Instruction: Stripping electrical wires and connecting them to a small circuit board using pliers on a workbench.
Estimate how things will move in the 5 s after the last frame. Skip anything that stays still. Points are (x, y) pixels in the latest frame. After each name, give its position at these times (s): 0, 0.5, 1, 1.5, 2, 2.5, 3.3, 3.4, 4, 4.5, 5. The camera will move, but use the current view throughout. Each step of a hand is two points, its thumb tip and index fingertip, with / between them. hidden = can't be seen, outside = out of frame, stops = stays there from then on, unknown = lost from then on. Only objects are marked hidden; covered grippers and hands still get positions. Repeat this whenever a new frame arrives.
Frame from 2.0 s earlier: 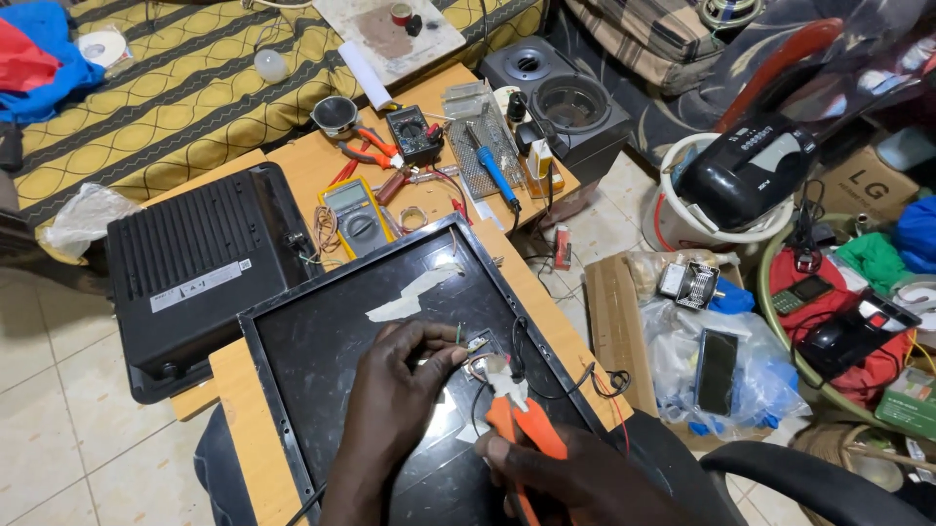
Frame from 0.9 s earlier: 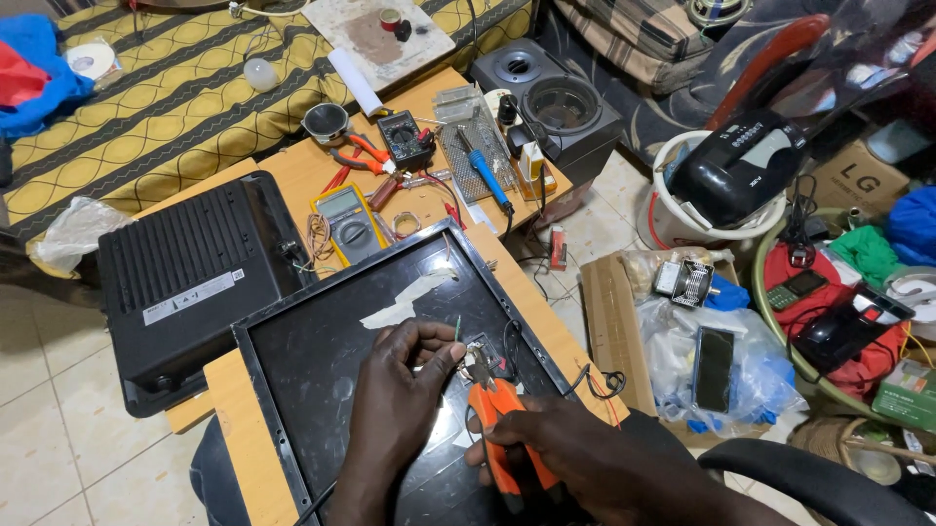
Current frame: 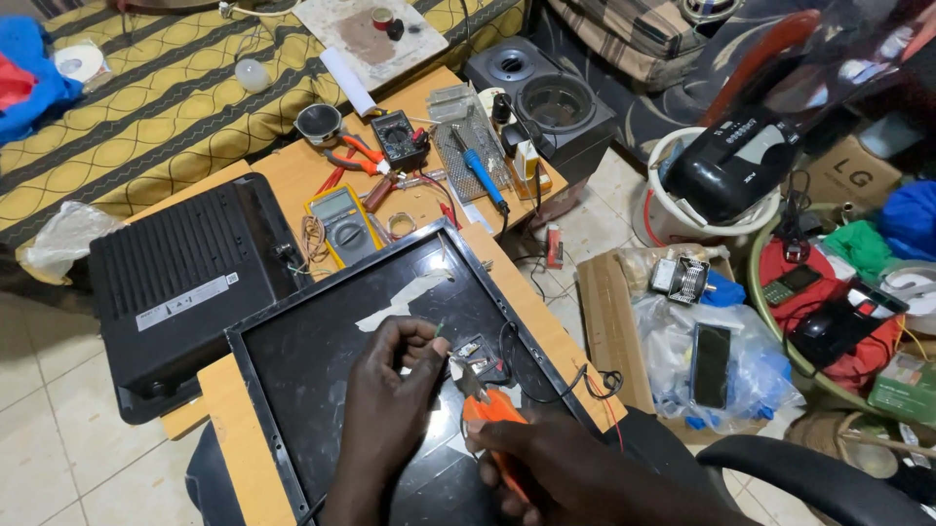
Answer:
orange-handled cutting pliers: (491, 416) (542, 440) (529, 440) (517, 422) (511, 417) (510, 415) (506, 413) (505, 412) (506, 411) (484, 486) (454, 513)
black power cable with wire ends: (314, 508) (317, 502) (331, 485) (335, 481) (336, 480) (337, 477) (335, 479) (336, 477) (335, 479) (316, 501) (408, 426)
left hand: (443, 344)/(439, 346) (460, 370)/(454, 388) (446, 382)/(446, 378) (463, 375)/(459, 375) (464, 369)/(460, 372) (463, 366)/(461, 369) (462, 365)/(460, 370) (464, 366)/(460, 369) (463, 372)/(461, 375) (403, 352)/(403, 353) (381, 357)/(388, 342)
right hand: (475, 431)/(489, 442) (504, 459)/(469, 463) (519, 468)/(482, 463) (524, 453)/(487, 463) (520, 450)/(491, 451) (519, 453)/(481, 468) (515, 437)/(477, 469) (514, 437)/(473, 467) (496, 454)/(501, 435) (494, 490)/(490, 470) outside/(471, 499)

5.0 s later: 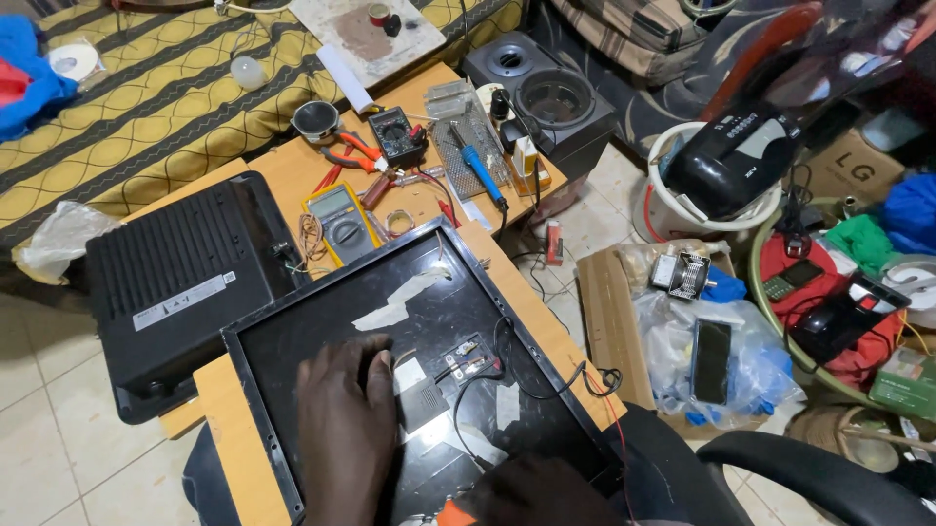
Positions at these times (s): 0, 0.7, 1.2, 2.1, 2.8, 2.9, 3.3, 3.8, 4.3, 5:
flat metal knife blade: (507, 403) (507, 403) (507, 403) (508, 394) (489, 354) (489, 349) (485, 349) (486, 350) (483, 354) (482, 357)
black power cable with wire ends: (407, 427) (309, 508) (382, 431) (315, 504) (336, 478) (337, 480) (343, 471) (347, 467) stops
left hand: (378, 358)/(387, 342) (405, 355)/(408, 346) (334, 346)/(341, 342) (444, 362)/(447, 363) (454, 351)/(455, 360) (452, 353)/(457, 360) (454, 345)/(457, 365) (452, 349)/(461, 365) stops
right hand: outside/(471, 499) (491, 463)/(498, 448) (487, 468)/(493, 438) (506, 471)/(504, 448) (498, 374)/(492, 361) (497, 365)/(492, 347) (496, 364)/(485, 346) (490, 363)/(482, 344) (487, 369)/(479, 349) (488, 367)/(478, 340)

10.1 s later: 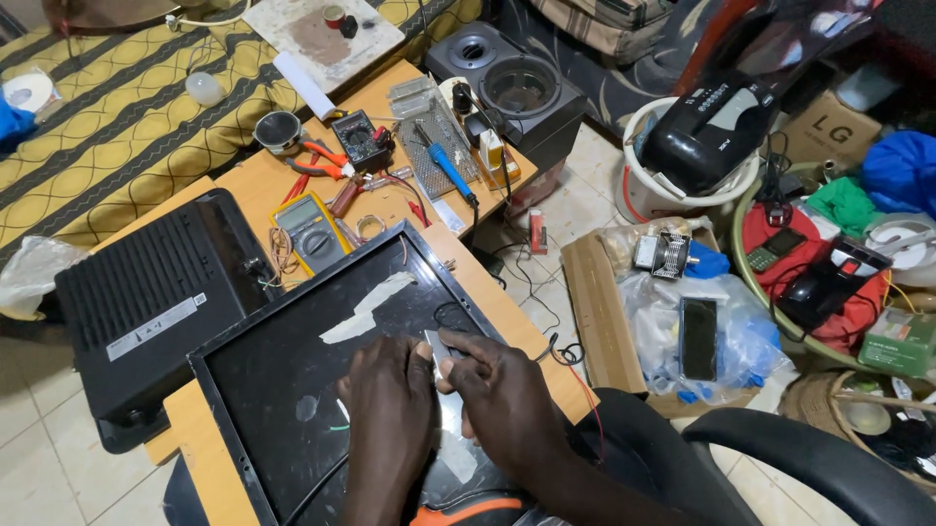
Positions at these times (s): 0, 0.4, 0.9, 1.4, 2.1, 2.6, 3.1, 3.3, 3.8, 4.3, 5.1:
flat metal knife blade: (439, 352) (439, 357) (436, 351) (451, 369) (460, 362) (447, 356) (448, 360) (448, 359) (438, 353) (439, 358) (437, 364)
right hand: (447, 358)/(440, 330) (446, 368)/(443, 335) (439, 363)/(438, 330) (457, 388)/(453, 352) (467, 379)/(461, 340) (455, 369)/(449, 345) (456, 376)/(449, 351) (456, 376)/(447, 351) (448, 362)/(440, 341) (445, 369)/(440, 344) (446, 383)/(443, 366)

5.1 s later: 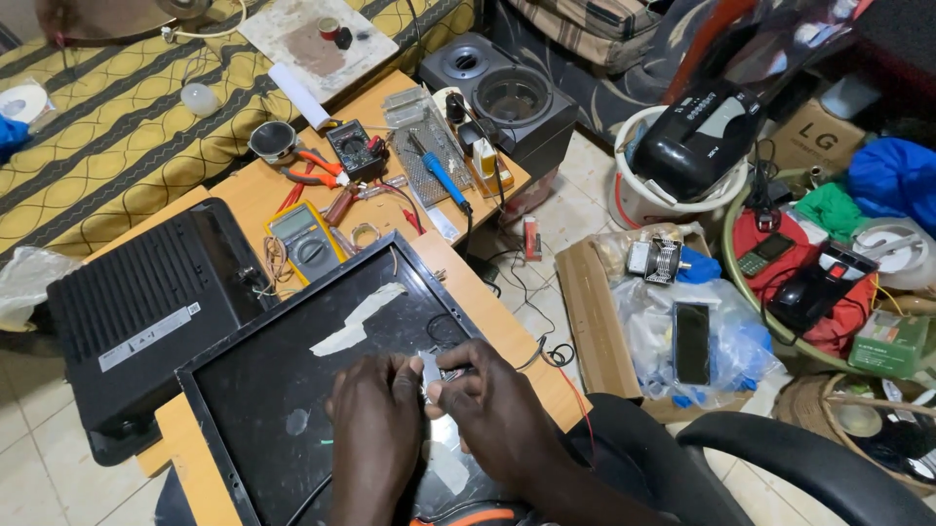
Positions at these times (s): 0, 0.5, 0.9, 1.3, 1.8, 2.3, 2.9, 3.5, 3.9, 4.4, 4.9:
flat metal knife blade: (431, 370) (445, 365) (442, 369) (442, 369) (448, 339) (434, 346) (432, 351) (464, 354) (469, 372) (430, 389) (470, 383)
black power cable with wire ends: (316, 492) (319, 489) (318, 490) (311, 501) (309, 502) (311, 500) (308, 501) (285, 524) (303, 505) (363, 457) (312, 500)
left hand: (412, 360)/(419, 390) (411, 358)/(421, 383) (406, 370)/(414, 383) (411, 368)/(413, 396) (415, 371)/(418, 388) (410, 375)/(418, 386) (408, 374)/(415, 390) (340, 362)/(340, 378) (409, 389)/(410, 379) (323, 373)/(334, 363) (430, 388)/(430, 387)
right hand: (440, 389)/(438, 372) (451, 374)/(453, 362) (447, 380)/(444, 367) (448, 380)/(445, 357) (444, 361)/(445, 369) (428, 372)/(440, 379) (425, 377)/(439, 383) (478, 369)/(477, 384) (482, 389)/(477, 367) (444, 403)/(443, 414) (475, 400)/(478, 397)

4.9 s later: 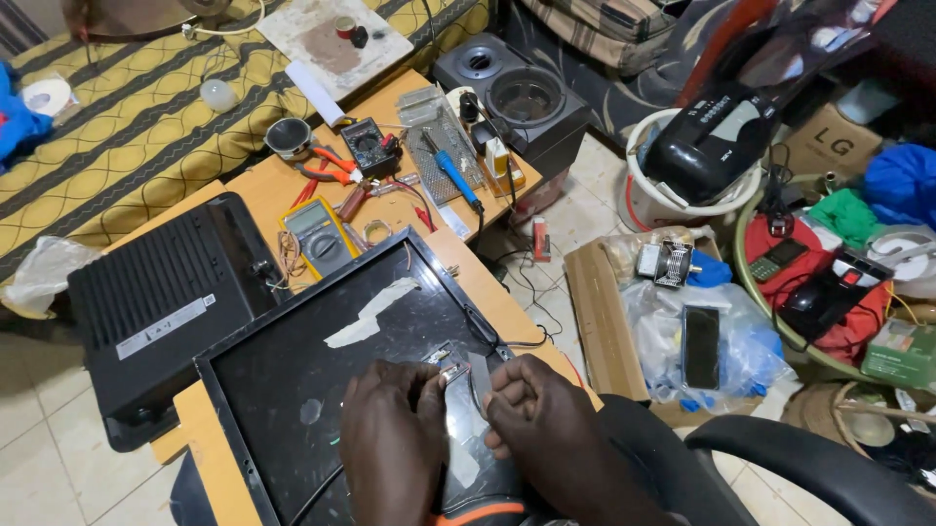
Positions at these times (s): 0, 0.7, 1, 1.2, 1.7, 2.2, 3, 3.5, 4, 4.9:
flat metal knife blade: (480, 377) (463, 384) (464, 383) (463, 382) (456, 376) (452, 379) (452, 387) (449, 385) (452, 391) (455, 390)
left hand: (439, 382)/(439, 381) (427, 373)/(436, 379) (431, 368)/(434, 376) (432, 370)/(435, 376) (429, 368)/(435, 377) (426, 368)/(432, 382) (422, 370)/(429, 379) (420, 377)/(429, 383) (417, 372)/(429, 382) (428, 369)/(429, 382)
right hand: (484, 393)/(487, 391) (474, 392)/(467, 376) (475, 391)/(466, 376) (475, 391)/(466, 376) (468, 383)/(458, 369) (463, 386)/(456, 372) (461, 396)/(455, 378) (456, 394)/(452, 380) (458, 399)/(458, 375) (461, 400)/(460, 379)

